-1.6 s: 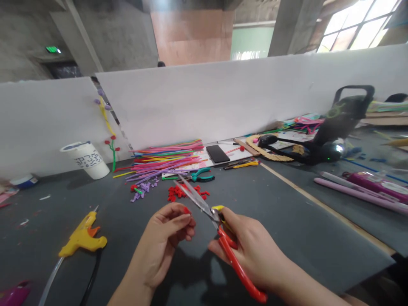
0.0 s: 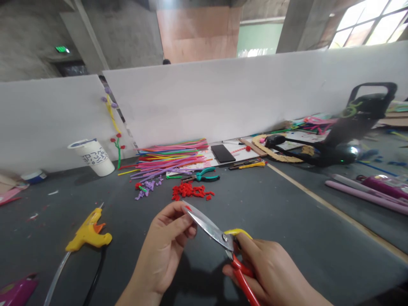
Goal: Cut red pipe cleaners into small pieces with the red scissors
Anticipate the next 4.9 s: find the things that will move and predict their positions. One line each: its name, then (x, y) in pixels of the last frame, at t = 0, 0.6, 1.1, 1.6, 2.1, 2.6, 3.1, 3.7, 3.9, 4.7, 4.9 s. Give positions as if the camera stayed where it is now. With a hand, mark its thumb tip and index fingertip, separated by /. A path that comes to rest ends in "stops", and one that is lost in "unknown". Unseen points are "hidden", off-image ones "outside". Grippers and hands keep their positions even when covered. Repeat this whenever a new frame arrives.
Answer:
red-and-yellow-handled scissors: (229, 244) (228, 244) (230, 239) (231, 210) (225, 209) (221, 221) (229, 237) stops
short red pipe cleaner piece: (189, 209) (187, 210) (187, 210) (217, 232) (217, 234) (197, 212) (189, 209) stops
left hand: (192, 215)/(190, 210) (192, 216)/(189, 211) (192, 217)/(191, 212) (220, 238)/(214, 233) (219, 236)/(216, 231) (202, 217)/(200, 217) (192, 213)/(190, 214) stops
right hand: (224, 266)/(238, 263) (222, 264)/(239, 264) (226, 257)/(245, 262) (219, 229)/(219, 230) (218, 230)/(222, 234) (215, 246)/(227, 239) (222, 259)/(236, 249) (222, 258)/(237, 250) (222, 258)/(238, 251) (222, 256)/(236, 247) (221, 256)/(236, 248)

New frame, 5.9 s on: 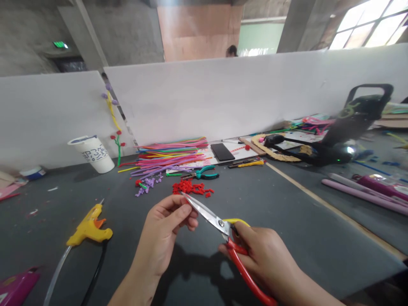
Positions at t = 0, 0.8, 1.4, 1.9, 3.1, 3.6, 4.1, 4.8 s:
red-and-yellow-handled scissors: (227, 229) (228, 207) (235, 205) (238, 199) (228, 207) (230, 229) (230, 233) (230, 233)
short red pipe cleaner piece: (187, 201) (223, 233) (223, 231) (220, 227) (210, 220) (192, 204) (191, 202) (190, 202)
left hand: (192, 206)/(191, 206) (223, 230)/(223, 242) (223, 227)/(223, 240) (221, 227)/(218, 237) (216, 223)/(212, 223) (197, 209)/(194, 209) (195, 209)/(193, 206) (192, 209)/(190, 206)
right hand: (221, 245)/(237, 248) (221, 229)/(222, 230) (224, 224)/(224, 226) (225, 214)/(231, 222) (221, 225)/(229, 231) (223, 248)/(238, 241) (224, 251)/(239, 246) (224, 250)/(241, 246)

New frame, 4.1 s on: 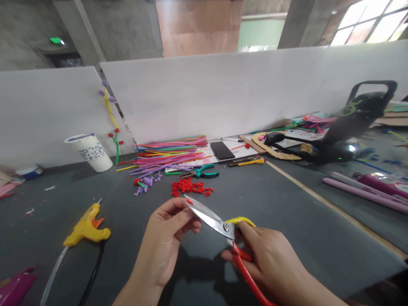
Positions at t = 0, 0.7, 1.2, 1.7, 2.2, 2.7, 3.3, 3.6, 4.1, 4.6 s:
red-and-yellow-handled scissors: (230, 233) (230, 233) (236, 220) (228, 211) (229, 217) (229, 230) (227, 231) (227, 231) (232, 221) (232, 208)
short red pipe cleaner piece: (190, 202) (188, 202) (204, 214) (223, 237) (198, 208) (188, 202) (188, 202) (187, 203) (194, 207) (224, 242)
left hand: (194, 209)/(192, 206) (191, 210)/(189, 206) (208, 219)/(208, 221) (227, 240)/(225, 238) (203, 213)/(201, 214) (192, 207)/(192, 205) (190, 206)/(189, 203) (190, 206)/(188, 203) (199, 211)/(197, 210) (224, 238)/(227, 245)
right hand: (223, 251)/(239, 246) (223, 251)/(241, 246) (228, 232)/(235, 239) (225, 233)/(227, 235) (221, 238)/(233, 234) (221, 252)/(237, 245) (221, 252)/(237, 245) (220, 252)/(237, 247) (225, 236)/(241, 242) (222, 231)/(224, 235)

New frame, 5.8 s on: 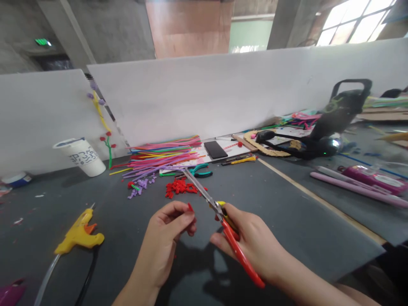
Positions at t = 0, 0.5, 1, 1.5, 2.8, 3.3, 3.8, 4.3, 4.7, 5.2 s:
red-and-yellow-handled scissors: (221, 214) (218, 230) (218, 229) (218, 230) (228, 191) (232, 187) (220, 200) (222, 199) (228, 192) (221, 192)
short red pipe cleaner piece: (190, 208) (179, 203) (177, 203) (178, 203) (207, 223) (209, 224) (209, 229) (211, 225) (206, 220) (163, 210)
left hand: (194, 212)/(191, 213) (181, 208)/(182, 209) (180, 210)/(181, 208) (181, 208)/(180, 206) (209, 229)/(207, 235) (208, 230)/(205, 235) (204, 217)/(210, 231) (211, 225)/(213, 232) (208, 226)/(205, 230) (157, 210)/(159, 214)
right hand: (213, 233)/(224, 229) (210, 252)/(225, 241) (213, 248)/(226, 242) (215, 246)/(226, 242) (212, 208)/(218, 216) (216, 204)/(220, 210) (210, 219)/(211, 223) (211, 217)/(212, 220) (215, 205)/(221, 212) (214, 209)/(222, 213)

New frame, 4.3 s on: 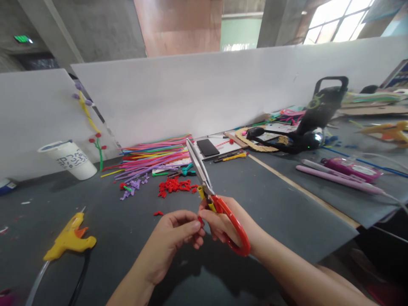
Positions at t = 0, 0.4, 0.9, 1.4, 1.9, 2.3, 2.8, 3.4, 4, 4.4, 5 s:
red-and-yellow-handled scissors: (211, 195) (216, 188) (211, 189) (211, 186) (203, 187) (207, 188) (199, 192) (196, 191) (194, 198) (208, 219) (206, 223)
short red pipe cleaner piece: (200, 221) (196, 216) (156, 209) (158, 212) stops
short red pipe cleaner piece: hidden hidden hidden hidden (166, 188) (169, 192) (191, 212) (192, 210) (179, 206) (168, 202) (164, 201)
left hand: (200, 221)/(202, 227) (198, 221)/(195, 226) (150, 210)/(152, 214) (150, 206)/(157, 206) (170, 191)/(168, 185) (172, 193)/(171, 192) (194, 215)/(191, 217) (195, 214)/(193, 215) (182, 211)/(180, 210) (171, 206)/(172, 205) (166, 205)/(166, 203)
right hand: (200, 213)/(202, 215) (205, 202)/(210, 208) (204, 205)/(211, 208) (204, 202)/(211, 206) (198, 204)/(204, 208) (203, 206)/(207, 208) (192, 210)/(195, 213) (196, 211)/(197, 211) (192, 218)/(203, 217) (204, 237)/(216, 231) (201, 240)/(214, 234)

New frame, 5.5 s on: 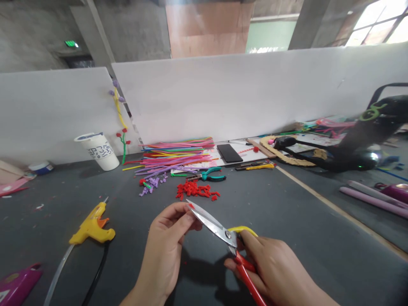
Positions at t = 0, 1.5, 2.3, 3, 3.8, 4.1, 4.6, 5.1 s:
red-and-yellow-handled scissors: (232, 240) (231, 235) (228, 216) (232, 234) (233, 242) (232, 241) (232, 238) (238, 211)
short red pipe cleaner piece: (191, 207) (190, 205) (225, 241) (191, 206) (193, 208) (192, 206) (191, 205) (229, 248)
left hand: (193, 213)/(194, 212) (194, 210)/(194, 209) (229, 245)/(226, 243) (193, 213)/(194, 210) (195, 216)/(195, 214) (194, 215)/(194, 212) (194, 214)/(194, 210) (233, 253)/(232, 259)
right hand: (227, 260)/(241, 255) (228, 251)/(243, 253) (226, 237)/(229, 239) (227, 256)/(241, 249) (226, 261)/(242, 260) (226, 259)/(241, 258) (227, 255)/(244, 257) (226, 233)/(229, 241)

